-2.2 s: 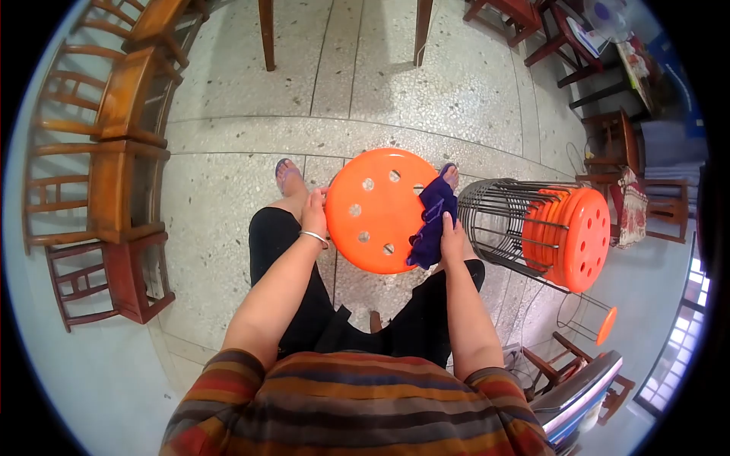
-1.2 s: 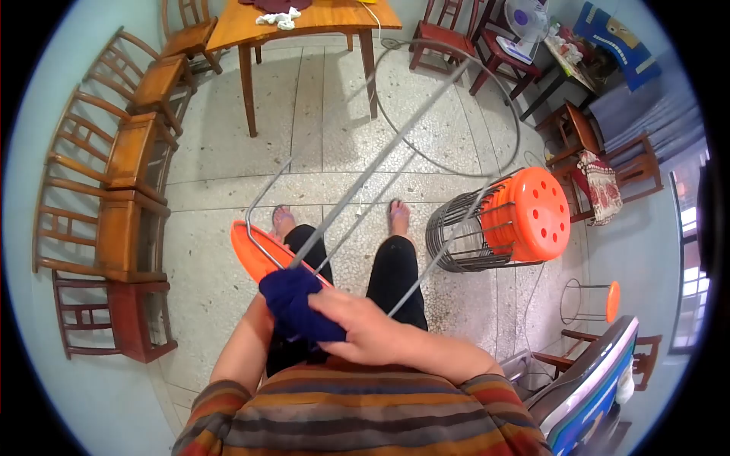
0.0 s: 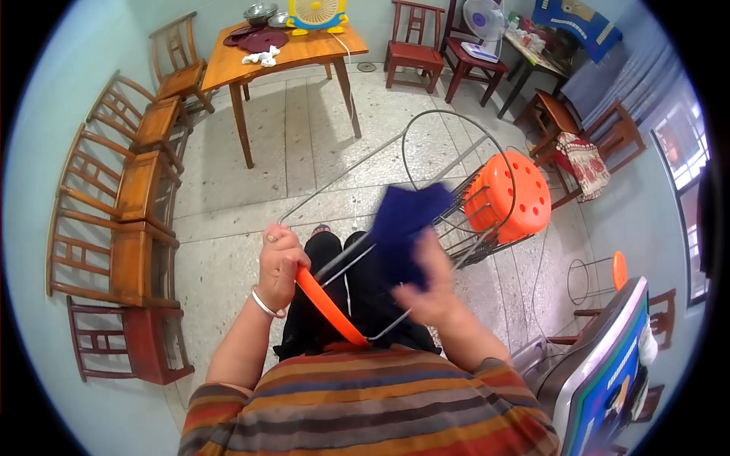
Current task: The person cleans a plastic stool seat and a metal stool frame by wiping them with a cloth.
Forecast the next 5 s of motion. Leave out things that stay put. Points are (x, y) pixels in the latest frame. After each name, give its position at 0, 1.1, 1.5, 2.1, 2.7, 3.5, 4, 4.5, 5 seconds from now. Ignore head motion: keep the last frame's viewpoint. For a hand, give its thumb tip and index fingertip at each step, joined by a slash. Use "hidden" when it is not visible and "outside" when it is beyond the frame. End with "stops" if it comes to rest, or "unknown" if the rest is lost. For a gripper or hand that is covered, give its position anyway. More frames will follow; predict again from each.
orange stool with metal legs: (325, 304) (337, 294) (324, 284) (272, 274) (295, 274) (303, 273) (263, 220) (265, 256) (268, 269)
dark purple cloth: (401, 234) (438, 232) (476, 245) (437, 298) (448, 208) (467, 200) (480, 193) (443, 278) (441, 284)
left hand: (297, 255)/(304, 269) (328, 260)/(318, 270) (335, 246)/(319, 255) (283, 247)/(264, 197) (298, 260)/(278, 202) (312, 259)/(288, 199) (267, 279)/(224, 217) (274, 311)/(240, 266) (274, 244)/(254, 210)
right hand: (379, 284)/(378, 247) (445, 224)/(441, 217) (480, 245)/(478, 228) (439, 296)/(433, 280) (451, 190)/(453, 173) (470, 200)/(472, 186) (506, 207)/(508, 182) (465, 282)/(462, 265) (450, 295)/(444, 271)

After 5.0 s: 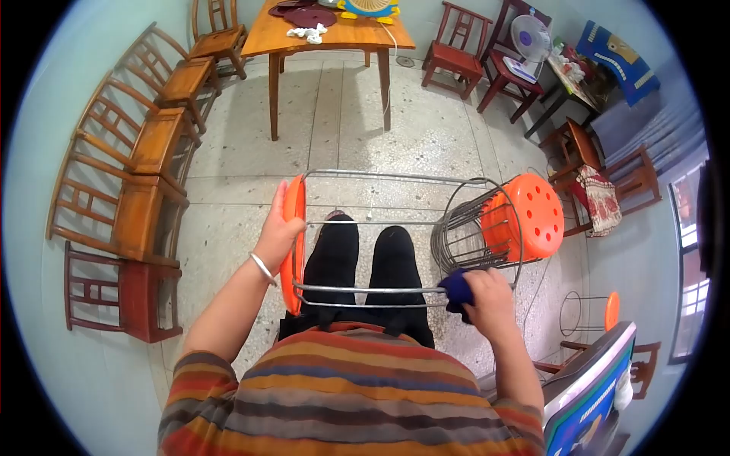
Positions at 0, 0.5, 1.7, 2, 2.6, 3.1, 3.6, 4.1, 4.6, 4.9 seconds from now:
orange stool with metal legs: (293, 247) (294, 250) (296, 249) (278, 218) (281, 236) (296, 234) (298, 240) (289, 239) (274, 222) (314, 182)
dark purple cloth: (457, 291) (410, 282) (465, 189) (484, 190) (460, 281) (359, 271) (332, 183) (548, 209) (541, 239) (569, 201)
left hand: (304, 224)/(286, 185) (304, 229)/(283, 186) (305, 245)/(292, 191) (280, 256)/(254, 189) (287, 269)/(257, 221) (305, 261)/(290, 212) (304, 271)/(289, 221) (287, 272)/(276, 224) (263, 249)/(255, 203) (311, 213)/(314, 202)
right hand: (463, 303)/(464, 278) (420, 271)/(429, 249) (475, 198)/(471, 184) (506, 184)/(502, 163) (478, 290)/(473, 272) (367, 278)/(366, 252) (349, 175)/(346, 171) (573, 198)/(579, 187) (556, 242)/(552, 217) (563, 228)/(577, 189)

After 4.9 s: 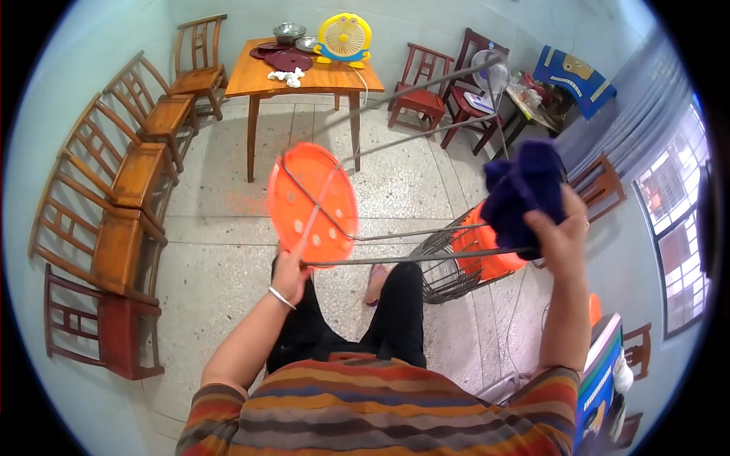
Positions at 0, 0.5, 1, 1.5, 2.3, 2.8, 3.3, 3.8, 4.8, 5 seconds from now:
orange stool with metal legs: (313, 206) (335, 229) (356, 238) (358, 244) (396, 246) (375, 224) (352, 228) (295, 250) (287, 230) (318, 230)
dark purple cloth: (522, 196) (372, 283) (413, 288) (407, 258) (505, 281) (496, 272) (522, 248) (550, 125) (357, 309) (366, 309)
orange stool with metal legs: (500, 239) (500, 239) (500, 239) (500, 239) (500, 239) (504, 231) (527, 206) (528, 91) (346, 256) (356, 255)
left hand: (303, 240)/(303, 231) (317, 261)/(336, 263) (338, 264)/(360, 266) (312, 261)/(325, 254) (274, 208)/(286, 217) (259, 202)/(276, 213) (208, 215)/(219, 219) (167, 256)/(182, 260) (142, 271)/(154, 279) (154, 262)/(166, 275)
right hand: (521, 216)/(528, 187) (394, 302)/(381, 276) (439, 310)/(425, 280) (425, 277)/(419, 250) (512, 257)/(509, 262) (505, 256)/(502, 258) (537, 231)/(529, 232) (552, 93)/(540, 89) (357, 293)/(350, 297) (364, 295)/(355, 295)

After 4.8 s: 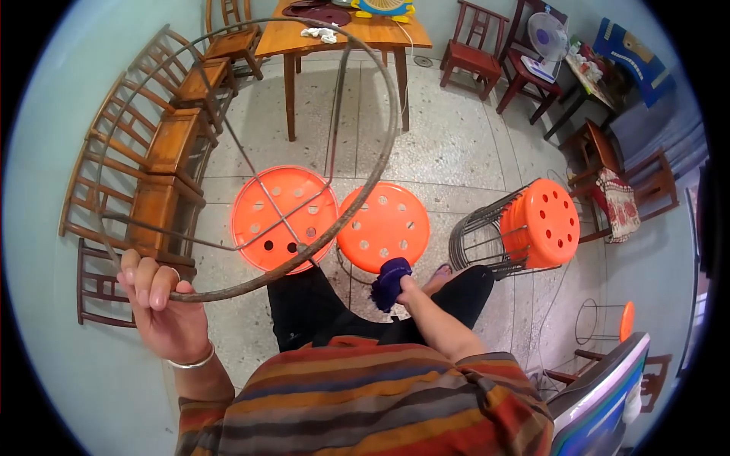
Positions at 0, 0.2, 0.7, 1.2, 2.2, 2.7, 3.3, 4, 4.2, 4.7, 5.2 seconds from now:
orange stool with metal legs: (284, 219) (320, 222) (425, 242) (397, 246) (383, 210) (380, 214) (394, 218) (403, 208) (404, 203) (397, 209) (412, 220)
dark purple cloth: (390, 284) (396, 290) (418, 293) (440, 259) (388, 258) (352, 273) (465, 260) (491, 220) (486, 249) (480, 221) (434, 269)
orange stool with metal legs: (383, 226) (391, 229) (379, 268) stops
left hand: (122, 275)/(131, 284) (130, 267)/(140, 281) (427, 200)/(433, 227) (300, 130)/(304, 140) (283, 162)/(301, 172) (260, 159)/(271, 167) (231, 198)/(230, 163) (374, 248)/(355, 235) (378, 248)/(375, 246) (343, 236)/(319, 212) (398, 290)/(366, 263)
right hand: (392, 267)/(384, 271) (395, 275)/(387, 273) (425, 281)/(420, 250) (457, 249)/(478, 225) (387, 257)/(389, 247) (353, 274)/(355, 252) (495, 278)/(498, 239) (484, 223)/(495, 207) (408, 268)/(400, 239) (482, 222)/(494, 204) (459, 273)/(454, 258)

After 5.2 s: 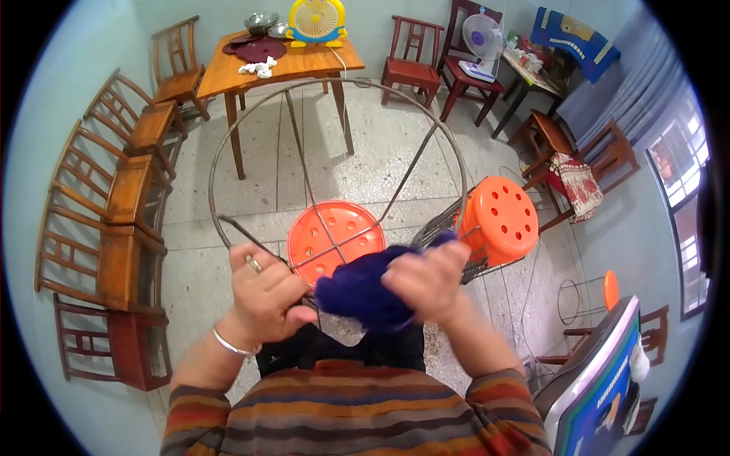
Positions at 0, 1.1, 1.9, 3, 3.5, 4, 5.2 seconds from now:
orange stool with metal legs: (335, 243) (318, 241) (304, 245) (306, 237) (302, 243) (299, 244) (306, 246)
dark purple cloth: (367, 287) (444, 219) (431, 231) (423, 229) (402, 263) (398, 269) (421, 260)
left hand: (329, 313)/(298, 291) (268, 270)/(247, 244) unknown
right hand: (395, 287)/(385, 274) (446, 220)/(456, 213) (439, 224)/(437, 223) (415, 232)/(429, 223) (428, 242)/(428, 236) (406, 259)/(413, 243) (481, 234)/(434, 207)

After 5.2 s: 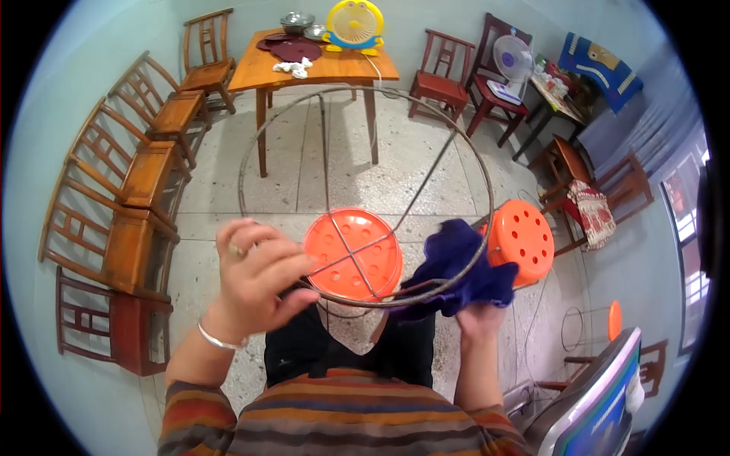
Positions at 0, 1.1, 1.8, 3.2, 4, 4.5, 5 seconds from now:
orange stool with metal legs: (351, 254) (371, 260) (377, 267) (385, 252) (400, 244) (396, 260) (390, 258)
dark purple cloth: (456, 277) (436, 299) (464, 251) (487, 283) (438, 304) (498, 277) (442, 316)
left hand: (325, 300)/(305, 263) (382, 319)/(356, 318) (335, 327)/(296, 302) (371, 330)/(341, 311) (376, 329)/(348, 311) (351, 331)/(316, 308) (372, 335)/(371, 317)
right hand: (515, 256)/(474, 227) (456, 289)/(456, 258) (503, 212)/(495, 208) (530, 262)/(520, 244) (419, 331)/(418, 279) (535, 236)/(512, 253) (441, 316)/(405, 309)

